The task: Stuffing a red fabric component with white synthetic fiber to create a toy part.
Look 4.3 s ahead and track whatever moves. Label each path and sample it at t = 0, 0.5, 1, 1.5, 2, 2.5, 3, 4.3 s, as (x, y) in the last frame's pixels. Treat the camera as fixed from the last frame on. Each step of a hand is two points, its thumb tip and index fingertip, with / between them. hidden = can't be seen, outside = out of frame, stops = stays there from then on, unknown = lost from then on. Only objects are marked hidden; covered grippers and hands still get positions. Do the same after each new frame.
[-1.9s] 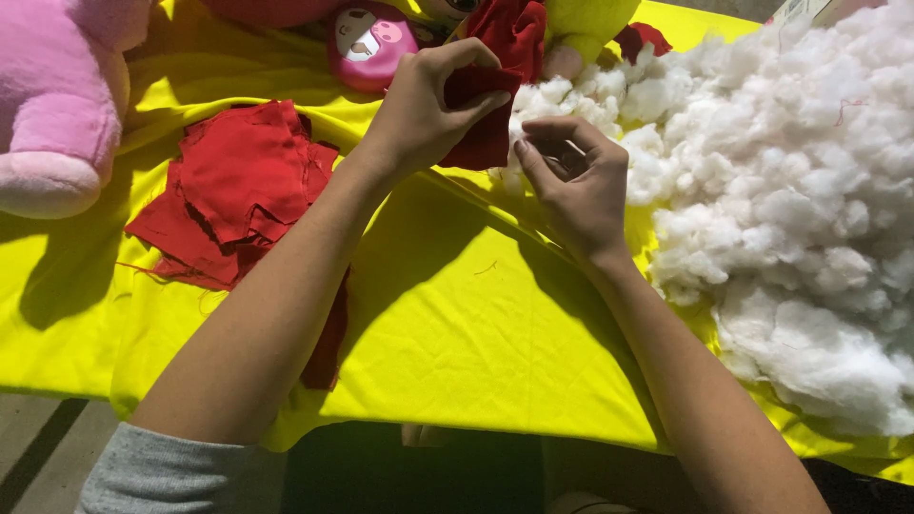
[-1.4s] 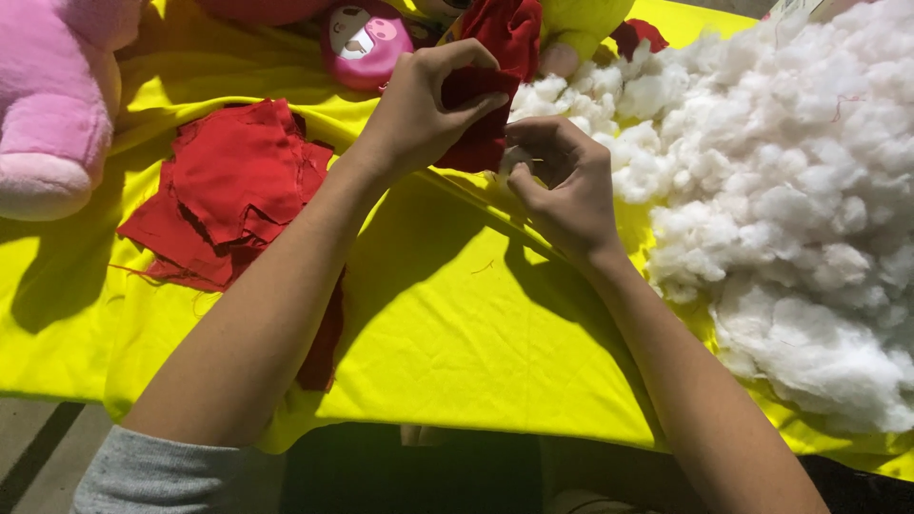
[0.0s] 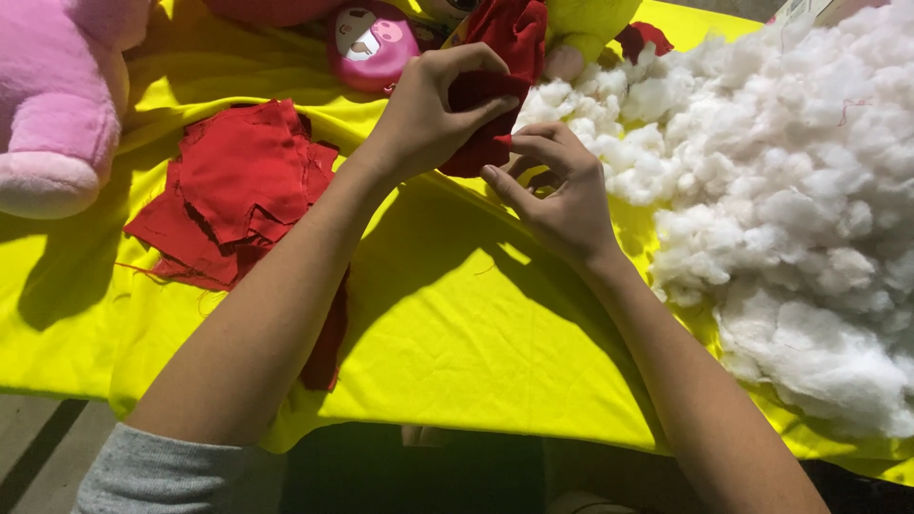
red fabric pouch: (481, 126) (471, 134) (484, 156) (483, 138) (489, 159) (486, 141) (494, 156) (469, 146)
left hand: (516, 102)/(510, 86) (510, 120)/(487, 115) (532, 136)/(521, 141) (522, 100)/(502, 118) (539, 135)/(526, 146) (527, 98)/(517, 119) (545, 121)/(549, 129) (498, 144)/(509, 150)
right hand: (486, 171)/(494, 147) (512, 149)/(510, 138) (477, 182)/(475, 158) (499, 153)/(517, 141) (471, 192)/(483, 143) (477, 182)/(488, 159) (477, 183)/(478, 169) (508, 157)/(511, 135)

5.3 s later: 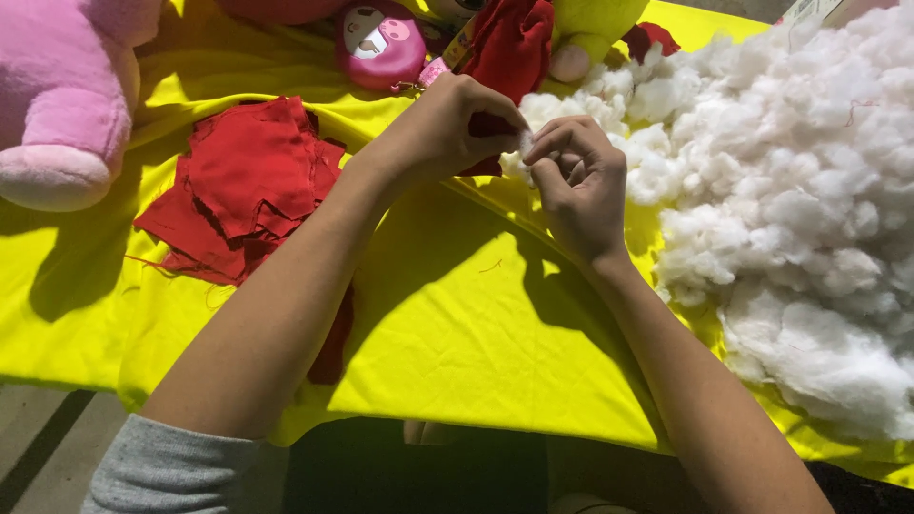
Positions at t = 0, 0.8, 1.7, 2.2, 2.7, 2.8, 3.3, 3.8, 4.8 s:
red fabric pouch: (483, 140) (475, 122) (483, 129) (505, 141) (502, 154) (500, 146) (490, 165) (486, 166) (479, 176)
small white fiber tuft: (528, 146) (541, 135) (544, 148) (566, 144) (565, 148) (566, 146) (545, 114) (543, 141) (510, 131)
left hand: (520, 146)/(527, 144) (495, 115)/(517, 113) (525, 93)/(518, 91) (519, 118)/(543, 88) (513, 135)/(529, 113) (521, 122)/(526, 104) (515, 144)/(521, 131) (503, 152)/(514, 141) (507, 151)/(515, 141)
right hand: (539, 159)/(528, 165) (543, 136)/(536, 106) (518, 143)/(526, 129) (539, 133)/(552, 122) (537, 142)/(555, 132) (539, 141)/(555, 129) (541, 125)/(550, 99) (527, 141)/(523, 143) (523, 149)/(514, 137)

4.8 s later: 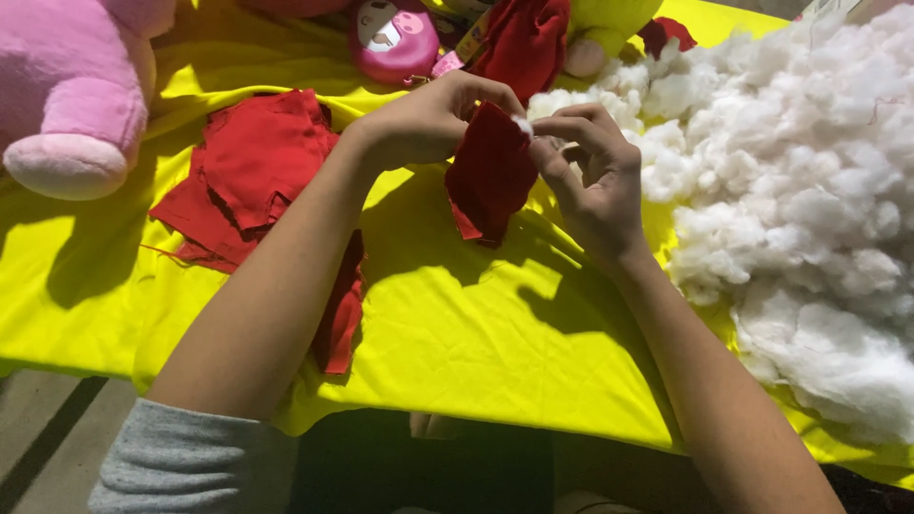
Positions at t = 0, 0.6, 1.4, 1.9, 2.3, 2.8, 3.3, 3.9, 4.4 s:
red fabric pouch: (491, 171) (506, 159) (496, 168) (482, 168) (485, 160) (485, 159) (481, 162) (483, 158) (487, 156)
small white fiber tuft: (524, 126) (548, 116) (543, 119) (537, 128) (544, 120) (542, 116) hidden hidden hidden
left hand: (520, 146)/(528, 137) (538, 100)/(520, 129) (539, 122)/(546, 136) (537, 123)/(547, 126) (535, 115)/(542, 118) (539, 111)/(528, 139) (544, 124)/(556, 120) (543, 110)/(531, 131) (540, 112)/(528, 134)
right hand: (537, 144)/(528, 132) (539, 134)/(557, 144) (533, 134)/(546, 133) (528, 138)/(523, 167) (538, 131)/(554, 112) (538, 129)/(549, 105) (502, 165)/(509, 181) (515, 153)/(520, 164) (518, 151)/(535, 148)

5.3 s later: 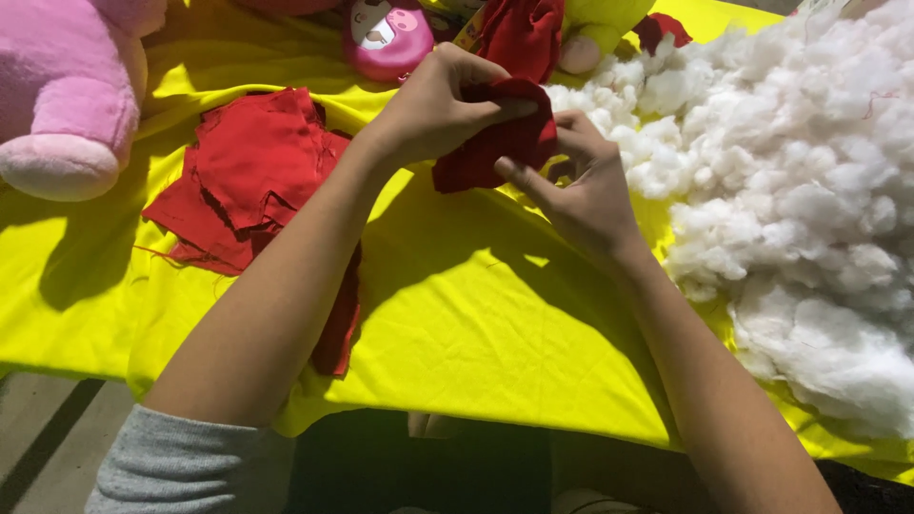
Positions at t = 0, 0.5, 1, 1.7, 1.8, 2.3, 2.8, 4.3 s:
left hand: (535, 105)/(521, 122) (529, 56)/(511, 102) (531, 57)/(519, 105) (531, 62)/(526, 78) (527, 56)/(526, 72) (550, 91)/(542, 114) (530, 59)/(532, 70) (544, 90)/(497, 110)
right hand: (500, 164)/(509, 154) (507, 149)/(511, 127) (509, 150)/(504, 147) (510, 151)/(502, 147) (504, 155)/(499, 151) (497, 166)/(499, 175) (502, 156)/(493, 141) (499, 159)/(508, 186)

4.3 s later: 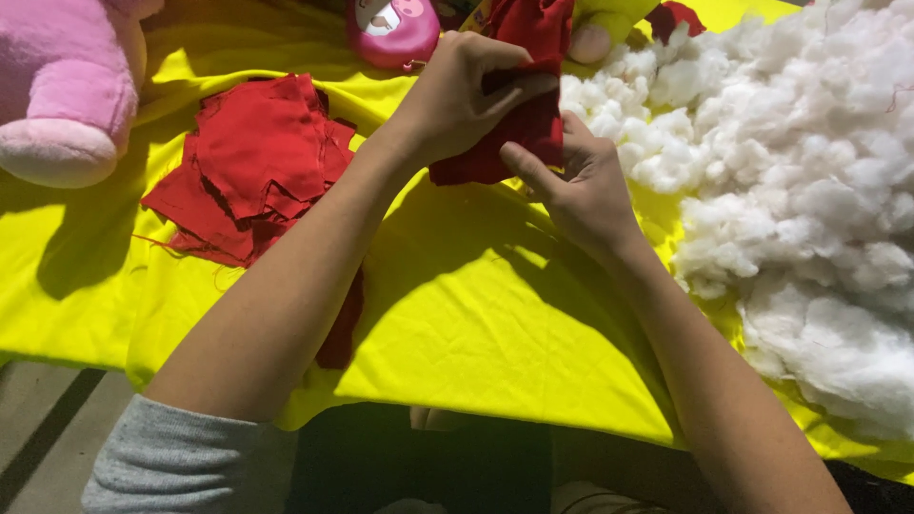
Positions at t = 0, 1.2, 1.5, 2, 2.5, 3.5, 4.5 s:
red fabric pouch: (507, 128) (525, 108) (489, 79) (481, 133) (478, 146) (464, 106) (540, 142)
small white fiber tuft: hidden hidden hidden (540, 137) (529, 133) (562, 137) (610, 125)
left hand: (553, 80)/(504, 100) (575, 82)/(537, 95) (506, 26)/(510, 14) (526, 155)/(504, 132) (532, 143)/(538, 125) (501, 74)/(495, 56) (545, 112)/(535, 116)
right hand: (506, 151)/(514, 179) (532, 127)/(535, 111) (561, 129)/(567, 107) (550, 129)/(541, 129) (532, 130)/(536, 110) (549, 129)/(544, 125) (562, 108)/(575, 81)

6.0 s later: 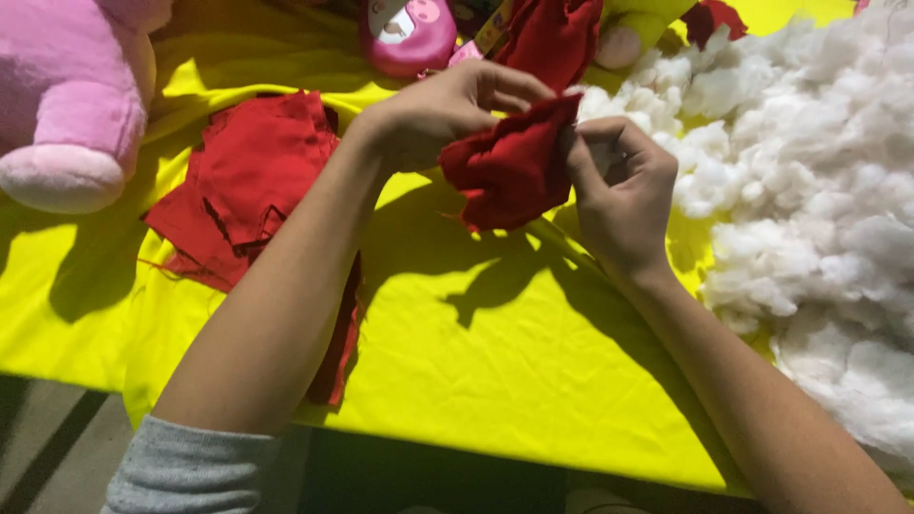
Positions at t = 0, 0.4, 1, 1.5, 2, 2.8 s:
red fabric pouch: (513, 166) (513, 185) (515, 191) (504, 190) stops
small white fiber tuft: (600, 156) (602, 158) (604, 156) (605, 128) (584, 140) (595, 136)
left hand: (526, 147)/(565, 115) (551, 125)/(550, 128) (547, 135)/(546, 138) (537, 138)/(540, 144) (539, 132)/(546, 135) (536, 137)/(545, 136)
right hand: (574, 136)/(573, 144) (565, 141)/(562, 139) (567, 141)/(569, 144) (603, 131)/(596, 78) (576, 135)/(561, 156) (573, 134)/(576, 136)

